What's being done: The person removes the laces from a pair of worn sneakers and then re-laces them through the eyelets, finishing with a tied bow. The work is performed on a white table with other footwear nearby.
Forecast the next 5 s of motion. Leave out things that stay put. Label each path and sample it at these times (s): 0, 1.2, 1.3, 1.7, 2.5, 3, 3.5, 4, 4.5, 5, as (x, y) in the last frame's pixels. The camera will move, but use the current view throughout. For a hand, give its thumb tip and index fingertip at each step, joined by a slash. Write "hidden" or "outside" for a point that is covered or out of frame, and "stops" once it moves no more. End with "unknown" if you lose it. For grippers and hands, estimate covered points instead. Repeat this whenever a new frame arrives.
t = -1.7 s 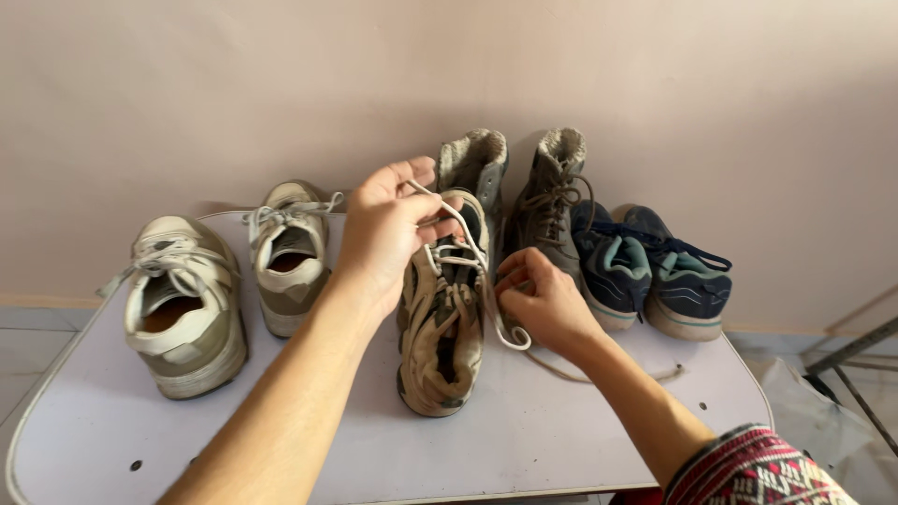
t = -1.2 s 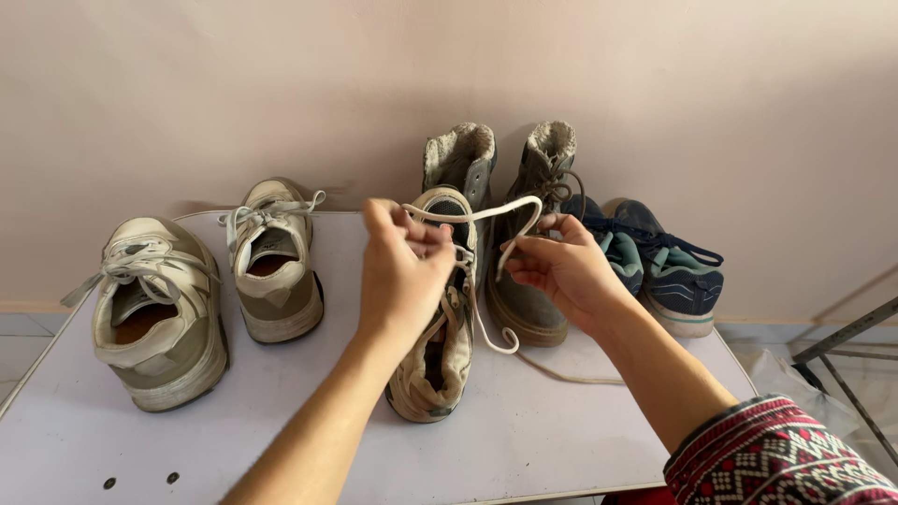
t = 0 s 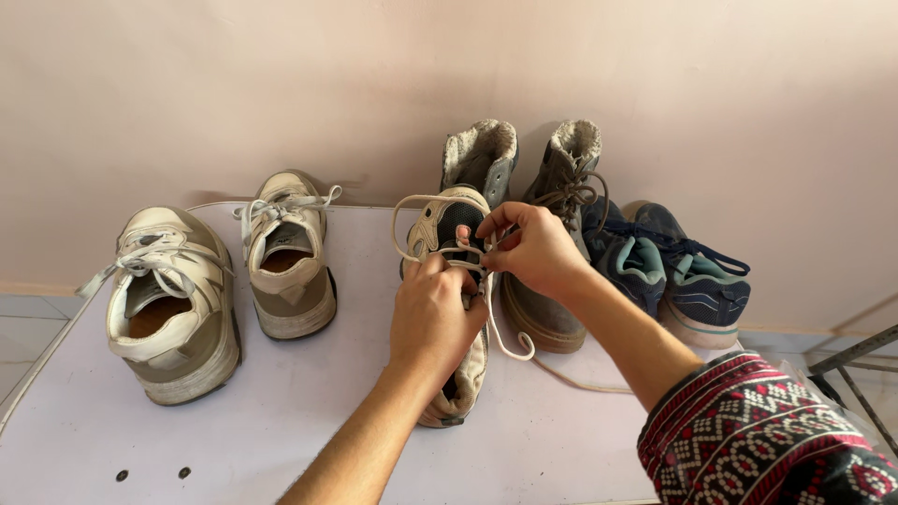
white shoelace: (477, 260) (471, 257) (470, 256) (470, 255) (469, 262) (473, 261) (480, 272) (484, 276) (481, 279) (489, 276)
left hand: (482, 297)/(468, 296) (483, 292)/(473, 292) (483, 292)/(473, 292) (481, 295)/(469, 290) (485, 296)/(469, 295) (485, 299)/(470, 289) (470, 281)/(464, 265) (454, 263)/(475, 261) (456, 272)/(468, 279) (475, 281)/(479, 274)
right hand: (485, 265)/(485, 239) (478, 261)/(470, 245) (478, 264)/(470, 247) (468, 274)/(463, 238) (479, 274)/(482, 246) (482, 273)/(491, 255) (494, 301)/(495, 276) (491, 295)/(496, 284) (490, 295)/(494, 288) (498, 291)/(500, 291)

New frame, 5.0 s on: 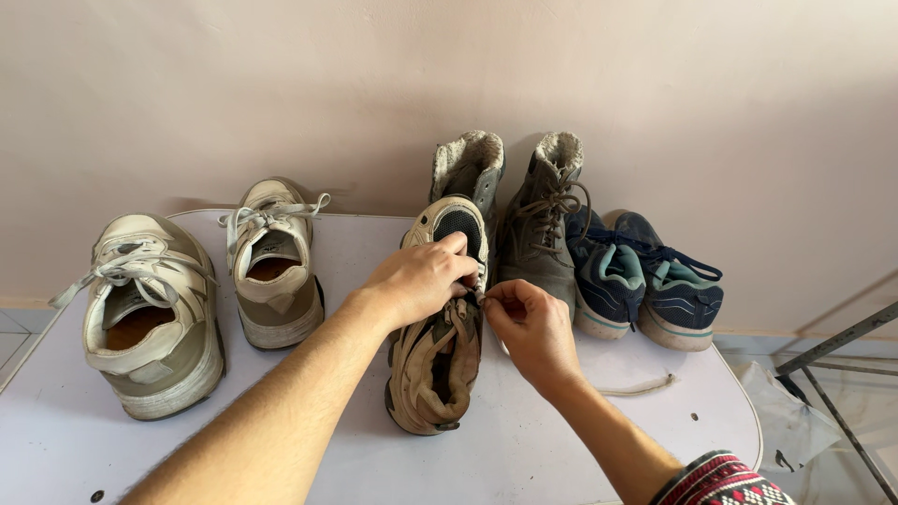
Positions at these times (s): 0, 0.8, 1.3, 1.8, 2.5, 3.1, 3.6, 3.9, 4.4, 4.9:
worn beige and black sneaker: (439, 321) (439, 323) (443, 323) (440, 318) (438, 329) (440, 329) (439, 336) (437, 332) (430, 347) (430, 347)
white shoelace: (477, 286) (479, 289) (488, 293) (479, 286) (471, 299) (476, 304) (479, 306) (481, 316) (469, 292) (469, 285)
left hand: (463, 291)/(467, 284) (466, 286)/(471, 287) (480, 311)/(473, 283) (465, 310)/(442, 301) (462, 335)/(433, 324) (461, 334)/(434, 324) (448, 339)/(440, 321) (445, 319)/(442, 298) (449, 198)/(460, 209) (506, 139)/(520, 142)
right hand: (487, 302)/(488, 302) (486, 303)/(493, 301) (507, 312)/(519, 317) (592, 383)/(604, 378) (475, 323)/(491, 331) (498, 409)/(521, 401) (512, 292)/(511, 301) (490, 334)/(510, 364) (492, 262)/(471, 248) (427, 337)/(426, 359)

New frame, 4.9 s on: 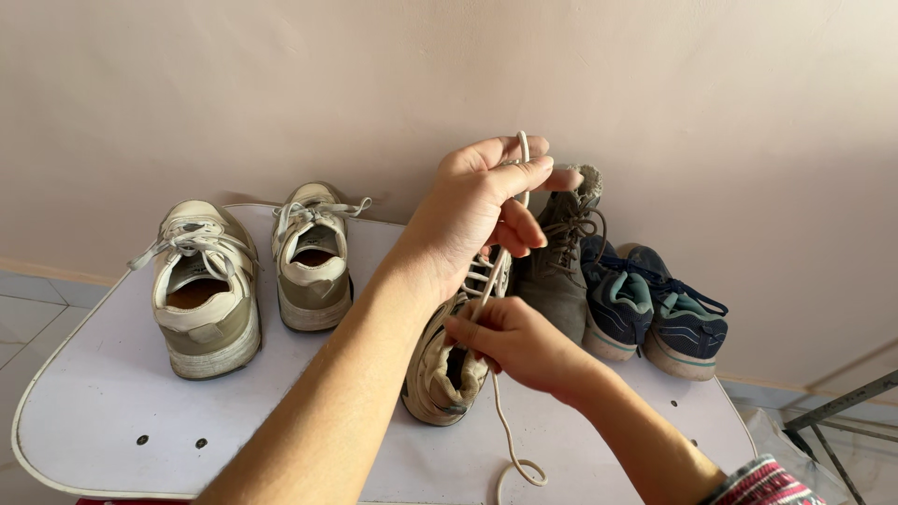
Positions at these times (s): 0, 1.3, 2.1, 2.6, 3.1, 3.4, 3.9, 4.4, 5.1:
white shoelace: (495, 276) (496, 287) (493, 287) (493, 296) (495, 298) (489, 297) (487, 299) (485, 306) (488, 307)
left hand: (542, 155)/(552, 160) (459, 307)/(459, 295) (473, 299)/(456, 291) (457, 302)/(459, 292) (457, 300)/(452, 300) (450, 301)/(443, 298) (444, 304)/(437, 305) (440, 307)/(433, 306) (449, 314)/(443, 317)
right hand: (452, 322)/(448, 344) (496, 266)/(492, 266) (484, 264)/(489, 277) (472, 273)/(478, 271) (478, 279)/(483, 276) (468, 285)/(465, 280) (460, 285)/(455, 277) (449, 293)/(453, 278) (450, 295)/(452, 276)

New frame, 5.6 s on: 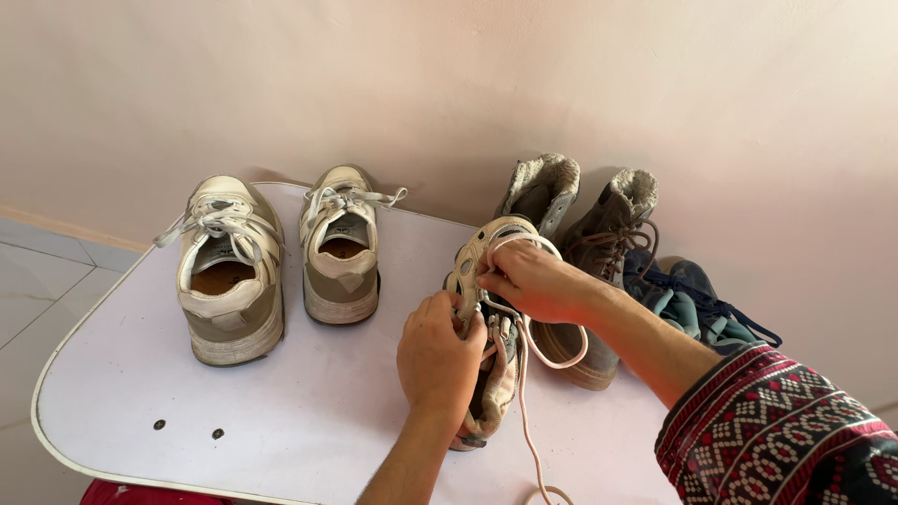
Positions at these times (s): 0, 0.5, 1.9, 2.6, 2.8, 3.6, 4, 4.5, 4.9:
white shoelace: (519, 317) (521, 324) (520, 331) (521, 327) (517, 324) (513, 318) (513, 317) (513, 316) (496, 292)
right hand: (479, 282)/(487, 280) (478, 280)/(492, 284) (477, 301)/(487, 293) (482, 306)/(496, 303) (485, 308)/(489, 304) (481, 304)/(480, 300) (481, 305)/(480, 307) (480, 308)/(474, 303) (490, 305)/(509, 300)

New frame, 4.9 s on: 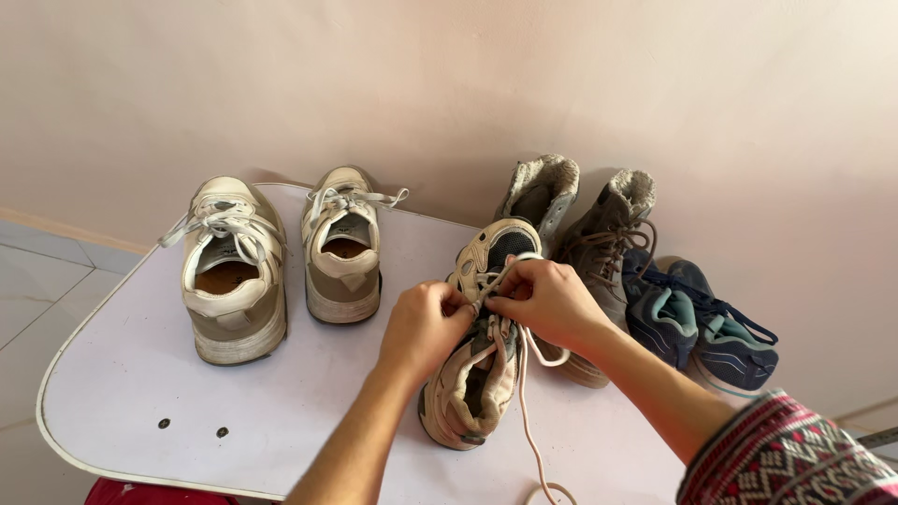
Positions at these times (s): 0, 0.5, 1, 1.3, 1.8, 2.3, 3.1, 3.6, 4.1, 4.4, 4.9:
white shoelace: (498, 292) (500, 284) (496, 286) (497, 287) (507, 289) (504, 298) (507, 293) (508, 296) (515, 297) (505, 301) (507, 301)
left hand: (467, 308)/(462, 306) (469, 308)/(467, 304) (467, 314)/(462, 308) (470, 315)/(468, 311) (474, 300)/(475, 306) (462, 307)/(466, 302) (468, 304)/(463, 313) (472, 306)/(479, 302) (488, 312)/(487, 312) (484, 312)/(476, 318) (479, 309)/(466, 319)
right hand: (492, 305)/(511, 300) (488, 319)/(496, 313) (479, 326)/(486, 319) (480, 320)/(489, 321) (491, 320)/(495, 321) (484, 330)/(488, 328) (495, 330)/(499, 325) (492, 327)/(501, 324) (500, 331)/(504, 334) (491, 334)/(496, 335) (476, 343)/(487, 335)

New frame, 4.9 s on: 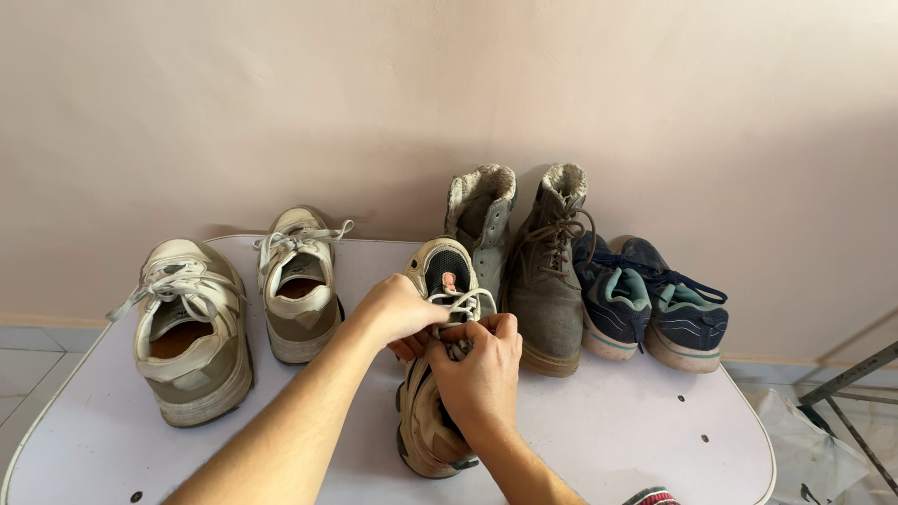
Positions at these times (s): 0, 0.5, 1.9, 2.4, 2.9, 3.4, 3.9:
left hand: (436, 316)/(428, 329) (424, 325)/(426, 324) (433, 333)/(431, 330) (438, 337)/(435, 329) (440, 335)/(434, 327) (431, 333)/(428, 323) (434, 329)/(432, 320)
right hand: (438, 349)/(448, 340) (444, 350)/(448, 338) (448, 339)/(458, 328) (448, 342)/(455, 329) (448, 335)/(455, 325) stops

